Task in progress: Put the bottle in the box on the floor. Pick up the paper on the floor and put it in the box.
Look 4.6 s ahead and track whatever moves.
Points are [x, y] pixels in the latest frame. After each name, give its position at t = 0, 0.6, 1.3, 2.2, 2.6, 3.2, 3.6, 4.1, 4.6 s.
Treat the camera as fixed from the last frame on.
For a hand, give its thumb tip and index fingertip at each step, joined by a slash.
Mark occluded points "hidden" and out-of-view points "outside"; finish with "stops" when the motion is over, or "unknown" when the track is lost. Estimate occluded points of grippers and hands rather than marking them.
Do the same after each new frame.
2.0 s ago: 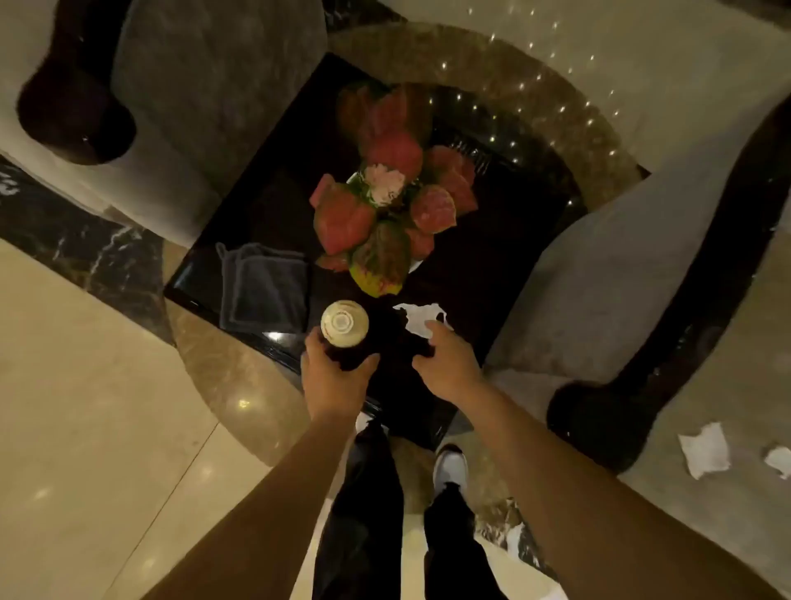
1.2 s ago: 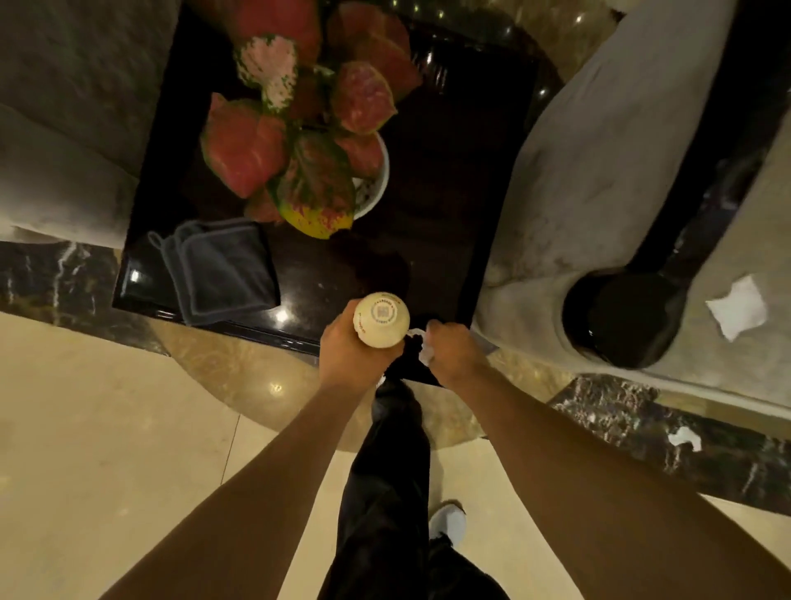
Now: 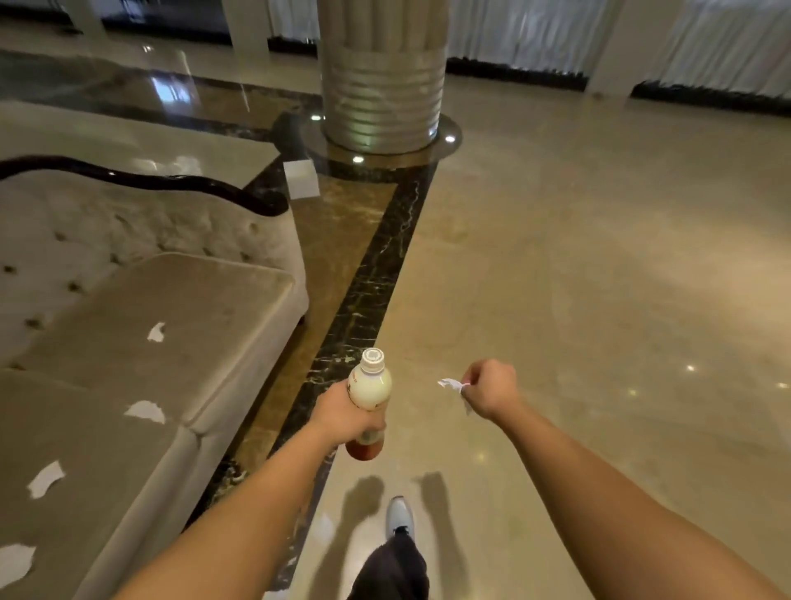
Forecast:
cream plastic drink bottle with red base: [368, 402] [410, 233] [386, 167] [321, 121] [302, 135] [309, 191] stops
torn white paper scrap: [452, 386] [469, 202] [421, 118] [347, 80] [313, 96] [307, 155] [302, 159] hidden hidden
left hand: [387, 424]/[373, 394] [434, 220]/[417, 211] [406, 140]/[392, 140] [332, 86]/[325, 87] [305, 103]/[300, 104] [304, 162]/[304, 167] [306, 168]/[306, 170] [286, 130]/[286, 136] [292, 68]/[288, 72]
right hand: [459, 387]/[462, 397] [477, 204]/[478, 213] [426, 118]/[425, 122] [349, 80]/[353, 84] [316, 97]/[319, 101] [306, 158]/[307, 158] [306, 163]/[304, 162] [293, 121]/[294, 125] [280, 66]/[275, 71]

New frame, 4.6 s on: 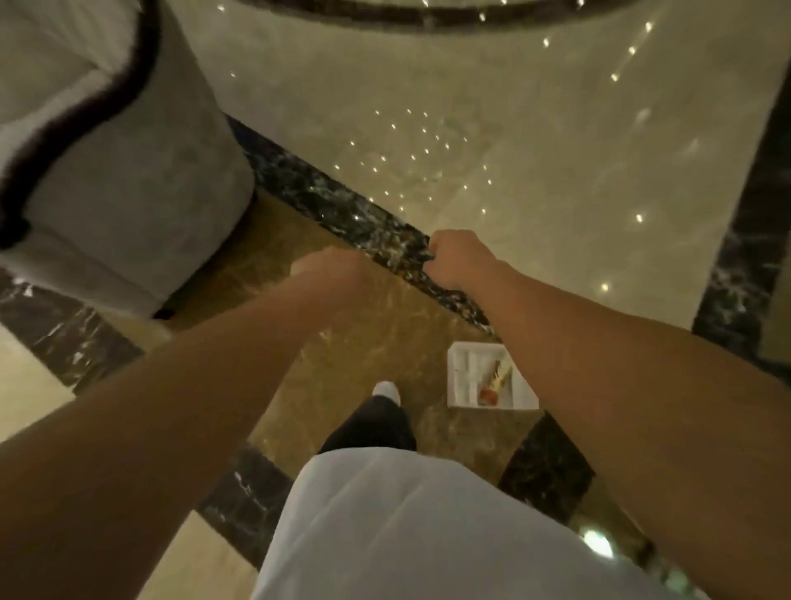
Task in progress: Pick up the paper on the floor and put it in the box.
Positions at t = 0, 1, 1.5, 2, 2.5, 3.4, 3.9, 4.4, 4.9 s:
twisted white paper scrap: hidden [19, 286] [19, 286] [19, 286] [19, 286] outside outside outside outside
left hand: [365, 291]/[358, 279] outside outside outside outside outside outside outside outside
right hand: [424, 261]/[430, 254] outside outside outside outside outside outside outside outside

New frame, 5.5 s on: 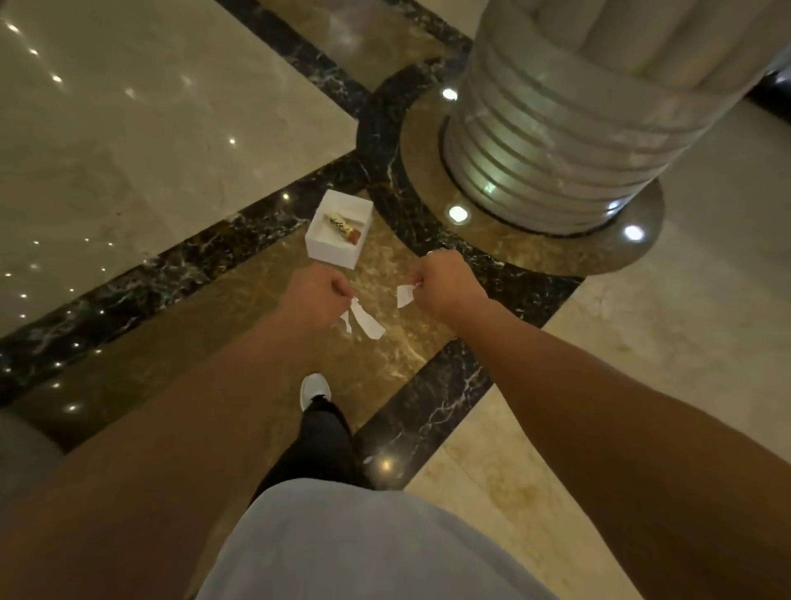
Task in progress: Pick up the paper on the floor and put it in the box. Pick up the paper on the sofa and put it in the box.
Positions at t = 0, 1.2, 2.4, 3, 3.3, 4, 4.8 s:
left hand: [347, 298]/[355, 298] [338, 188]/[339, 186] [220, 84]/[208, 84] [46, 403]/[29, 408] outside outside outside
right hand: [424, 289]/[418, 288] [357, 190]/[357, 192] [243, 70]/[231, 69] [47, 309]/[1, 317] outside outside outside

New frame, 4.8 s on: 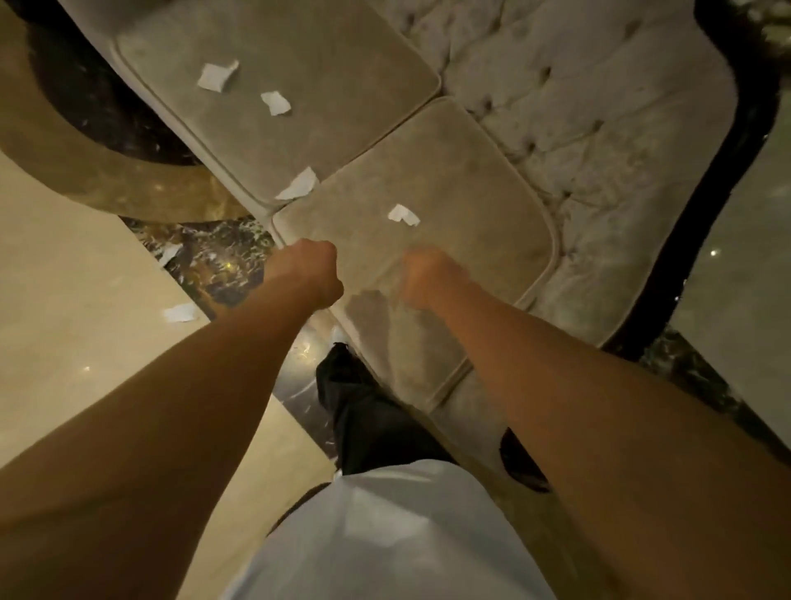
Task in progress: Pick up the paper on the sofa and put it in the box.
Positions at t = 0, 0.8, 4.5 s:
triangular white paper scrap: [298, 186] [309, 171] outside
small folded white paper scrap: [403, 215] [413, 220] outside
left hand: [329, 281]/[322, 271] [312, 187]/[310, 177] outside
right hand: [403, 281]/[405, 263] [388, 215]/[393, 199] outside

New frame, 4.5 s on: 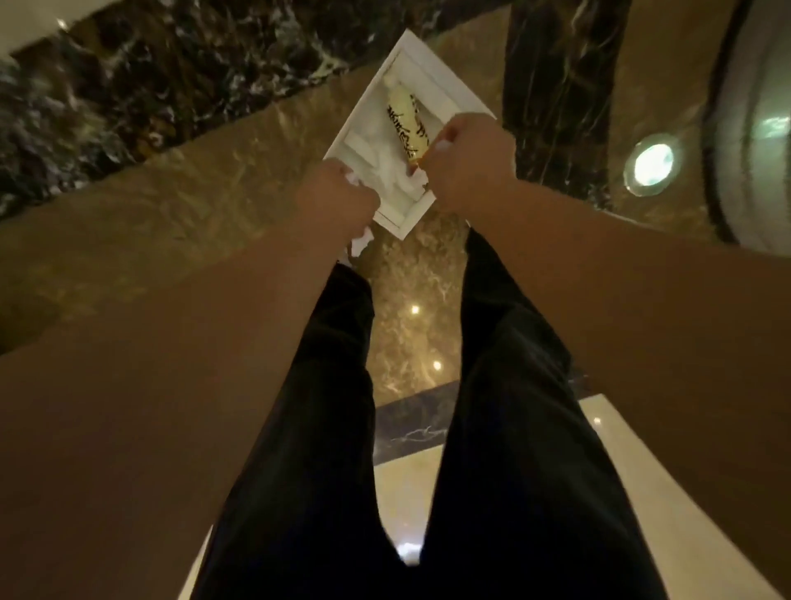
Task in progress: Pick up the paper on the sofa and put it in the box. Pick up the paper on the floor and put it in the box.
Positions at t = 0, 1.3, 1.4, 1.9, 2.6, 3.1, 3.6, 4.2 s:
left hand: [366, 194]/[360, 183] outside outside outside outside outside outside outside
right hand: [438, 141]/[436, 142] outside outside outside outside outside outside outside

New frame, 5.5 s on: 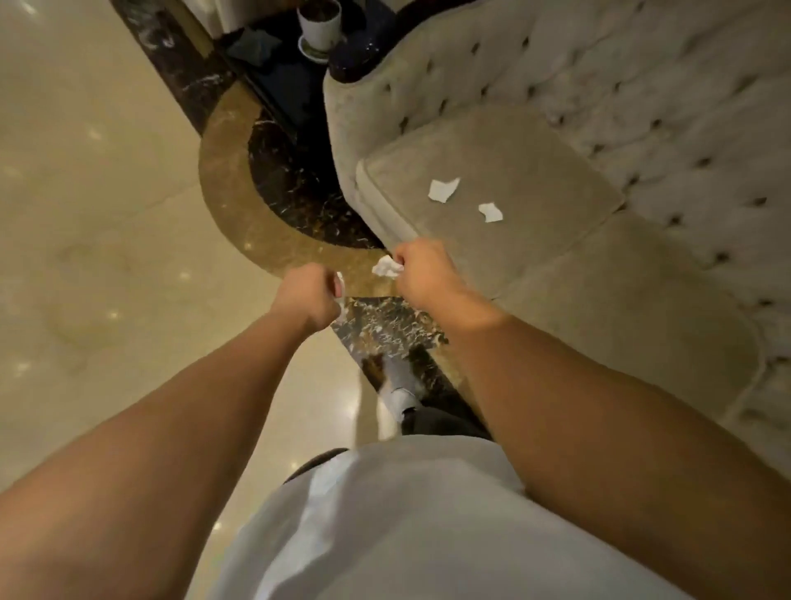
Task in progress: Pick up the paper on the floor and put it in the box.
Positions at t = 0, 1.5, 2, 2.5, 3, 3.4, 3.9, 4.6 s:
rectangular white paper scrap: [339, 292] hidden hidden outside outside outside outside hidden
crumpled white paper scrap: [388, 267] outside outside outside outside outside outside hidden
left hand: [325, 303]/[337, 300] outside unknown
right hand: [407, 280]/[399, 275] outside outside outside outside outside outside outside

